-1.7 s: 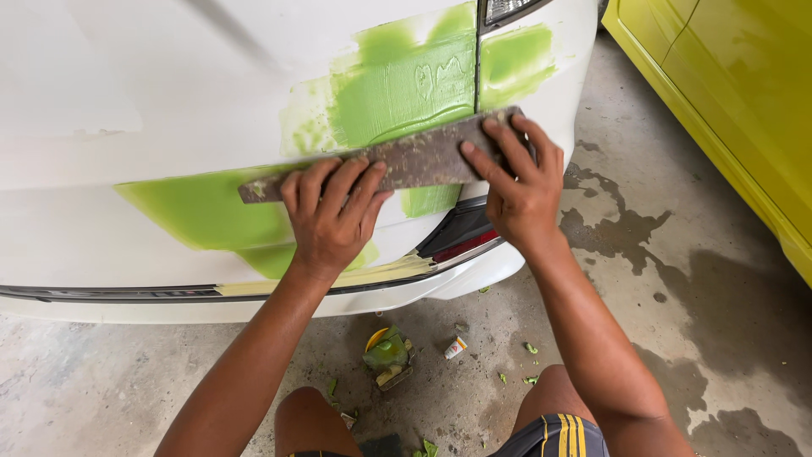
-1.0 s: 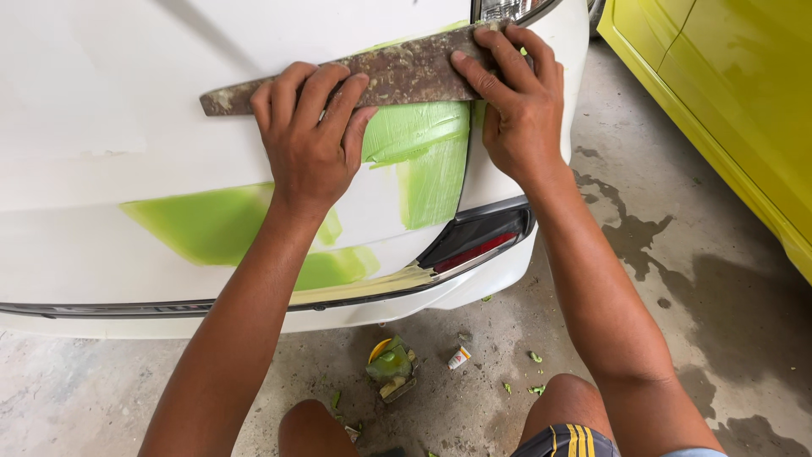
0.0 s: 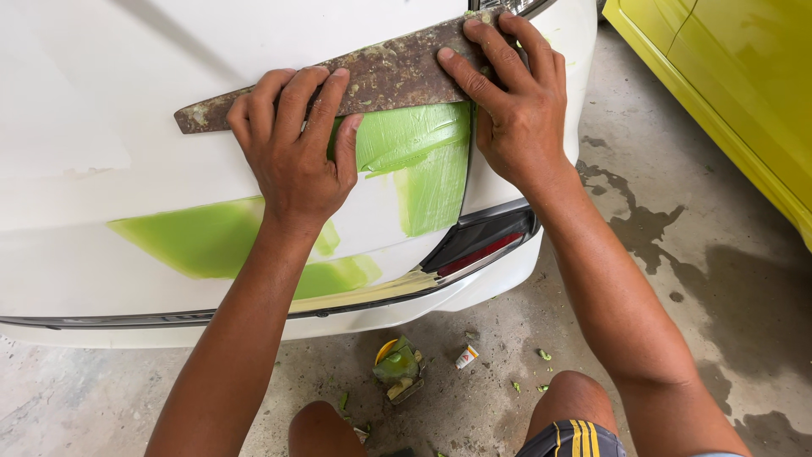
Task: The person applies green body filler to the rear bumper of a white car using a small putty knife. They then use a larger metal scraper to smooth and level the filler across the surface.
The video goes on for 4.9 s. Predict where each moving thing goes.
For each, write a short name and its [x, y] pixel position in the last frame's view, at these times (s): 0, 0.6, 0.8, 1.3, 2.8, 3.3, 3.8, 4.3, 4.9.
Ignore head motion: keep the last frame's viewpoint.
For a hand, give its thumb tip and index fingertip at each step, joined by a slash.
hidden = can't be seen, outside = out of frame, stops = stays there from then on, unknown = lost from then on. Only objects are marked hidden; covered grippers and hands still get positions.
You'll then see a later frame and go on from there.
large rusty metal scraper blade: [362, 79] [361, 94] [362, 103] [368, 120] [362, 100] [365, 117] [374, 137] [375, 153] [377, 170]
left hand: [349, 110]/[343, 76] [350, 119]/[346, 92] [352, 131]/[348, 102] [354, 146]/[351, 123] [357, 126]/[349, 101] [359, 142]/[350, 120] [363, 163]/[354, 140] [365, 179]/[355, 157] [366, 194]/[357, 173]
right hand: [485, 73]/[443, 51] [479, 78]/[442, 66] [482, 88]/[441, 77] [495, 107]/[445, 96] [476, 79]/[443, 69] [474, 100]/[440, 88] [484, 123]/[443, 111] [480, 140]/[444, 128] [480, 157]/[445, 147]

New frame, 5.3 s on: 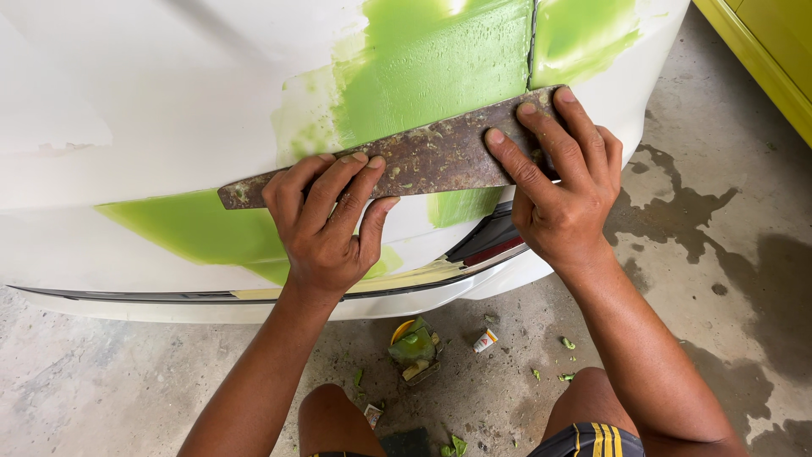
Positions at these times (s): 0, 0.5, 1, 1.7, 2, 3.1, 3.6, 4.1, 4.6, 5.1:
large rusty metal scraper blade: [406, 161] [408, 173] [417, 209] [424, 176] [427, 212] [196, 422] [239, 441] outside [262, 401] [371, 399]
small putty knife with green filler: [414, 348] [414, 348] [414, 348] [414, 348] [414, 348] [414, 348] [414, 348] [433, 370] [408, 382] [423, 383]
left hand: [391, 193]/[381, 163] [395, 205]/[383, 179] [408, 247]/[398, 212] [417, 221]/[401, 177] [418, 249]/[408, 211] outside/[202, 445] unknown
right hand: [534, 154]/[490, 135] [520, 164]/[489, 151] [528, 199]/[489, 191] [556, 155]/[501, 146] [544, 205]/[495, 191] [450, 316]/[452, 313] [433, 360]/[432, 361] [473, 370]/[463, 362] [462, 371]/[472, 369] [466, 378]/[475, 366]

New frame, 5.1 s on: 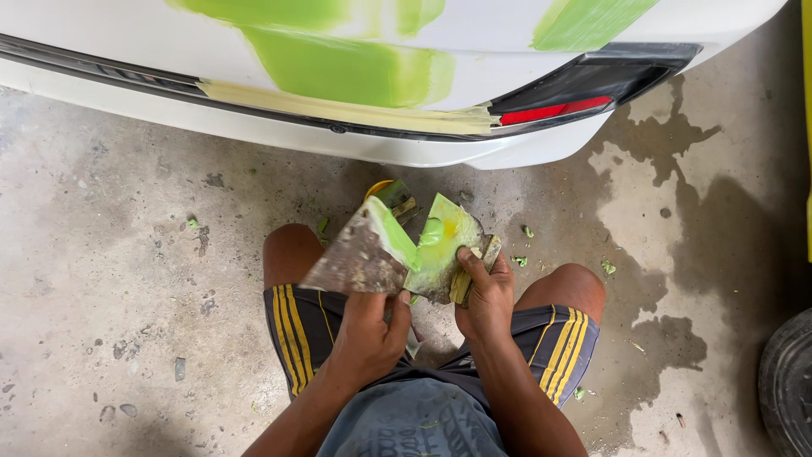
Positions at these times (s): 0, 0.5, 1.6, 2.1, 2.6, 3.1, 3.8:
large rusty metal scraper blade: [365, 254] [424, 276] [372, 234] [362, 241] [363, 224] [336, 205] [325, 247]
small putty knife with green filler: [450, 248] [514, 272] [537, 317] hidden hidden hidden [609, 321]
left hand: [406, 300]/[405, 278] [428, 307]/[437, 273] [344, 260]/[358, 224] [340, 246]/[358, 218] [337, 235]/[359, 253] [313, 235]/[338, 249] [325, 277]/[330, 238]
right hand: [464, 251]/[472, 241] [489, 248]/[496, 233] [497, 219]/[508, 191] [454, 251]/[454, 223] [428, 298]/[414, 275] [434, 317]/[418, 296] [515, 236]/[528, 198]

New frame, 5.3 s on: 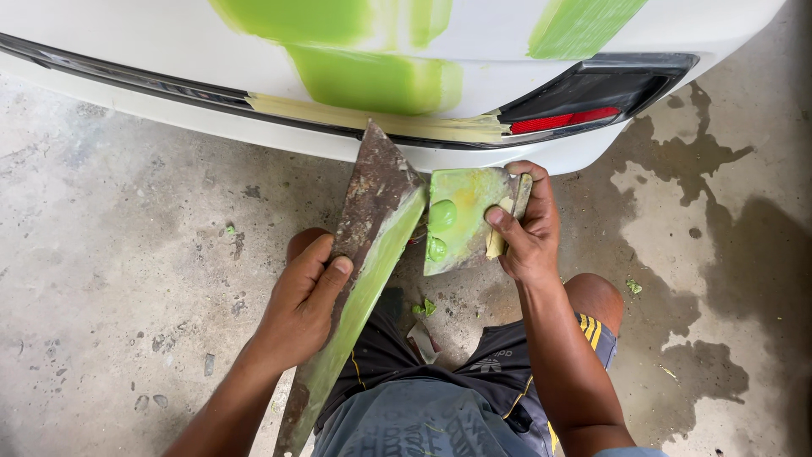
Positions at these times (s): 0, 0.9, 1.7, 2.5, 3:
large rusty metal scraper blade: [362, 260] [158, 209] [389, 239] [391, 230] [437, 264]
small putty knife with green filler: [469, 216] [404, 341] [476, 279] [453, 246] [505, 234]
left hand: [345, 264]/[351, 284] [196, 221]/[234, 241] [357, 249]/[363, 279] [373, 265]/[384, 287] [408, 281]/[404, 280]
right hand: [492, 210]/[514, 172] [418, 317]/[407, 277] [479, 270]/[453, 224] [475, 255]/[488, 235] [531, 239]/[535, 224]

